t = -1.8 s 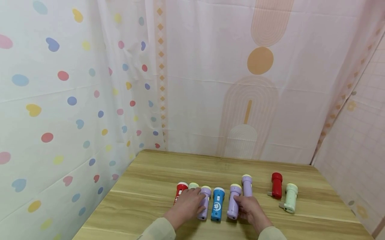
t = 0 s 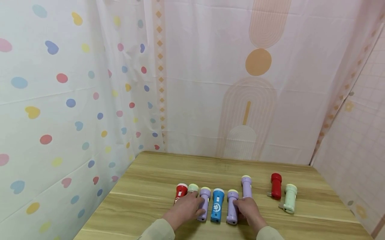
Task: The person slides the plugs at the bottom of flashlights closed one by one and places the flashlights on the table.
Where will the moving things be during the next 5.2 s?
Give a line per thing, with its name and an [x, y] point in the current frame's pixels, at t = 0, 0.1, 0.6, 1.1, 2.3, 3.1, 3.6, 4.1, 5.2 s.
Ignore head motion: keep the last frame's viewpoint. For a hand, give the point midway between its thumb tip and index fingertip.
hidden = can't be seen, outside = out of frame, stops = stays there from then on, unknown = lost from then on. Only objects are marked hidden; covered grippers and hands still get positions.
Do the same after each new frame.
right hand: [225, 203] [226, 203] [229, 199] [239, 188] [250, 185] [245, 185] [244, 186] [241, 189] [239, 190]

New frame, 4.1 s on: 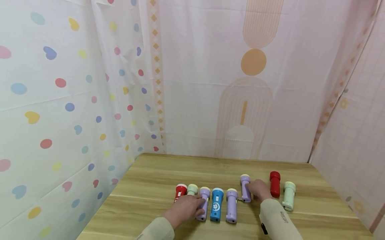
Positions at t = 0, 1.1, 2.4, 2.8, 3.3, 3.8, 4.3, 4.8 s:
purple flashlight with yellow rim: [245, 189] [246, 188] [248, 186] [249, 185] [250, 184] stops

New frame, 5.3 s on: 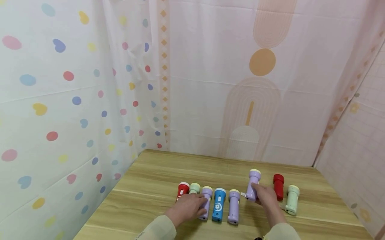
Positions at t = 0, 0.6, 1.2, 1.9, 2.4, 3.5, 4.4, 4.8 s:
purple flashlight with yellow rim: [253, 185] [252, 192] [248, 195] [242, 197] [236, 198] [233, 199] stops
left hand: [196, 208] [198, 208] [205, 204] [212, 203] [217, 204] [218, 209] stops
right hand: [243, 185] [242, 191] [238, 194] [232, 195] [226, 196] [223, 198] stops

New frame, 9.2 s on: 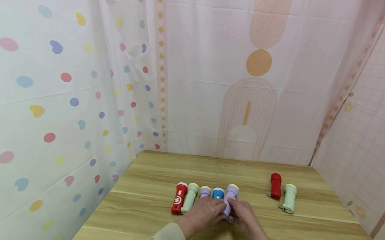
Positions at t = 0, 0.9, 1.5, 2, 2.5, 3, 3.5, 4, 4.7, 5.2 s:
purple flashlight with yellow rim: [230, 201] [230, 200] [231, 200] [233, 199] [235, 199] [237, 200] [241, 200] [246, 201] [249, 202] [247, 205]
left hand: [216, 211] [215, 211] [214, 210] [208, 208] [205, 207] [201, 205] [195, 202] [195, 202] stops
right hand: [218, 200] [219, 199] [221, 199] [224, 198] [225, 198] [227, 199] [230, 198] [235, 199] [238, 201] [237, 206]

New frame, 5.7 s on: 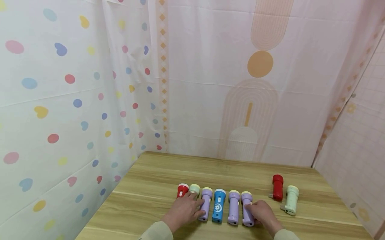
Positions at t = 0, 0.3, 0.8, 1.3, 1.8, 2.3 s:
right hand: [237, 207] [237, 208] [239, 209] [242, 208] [245, 205] [254, 195]

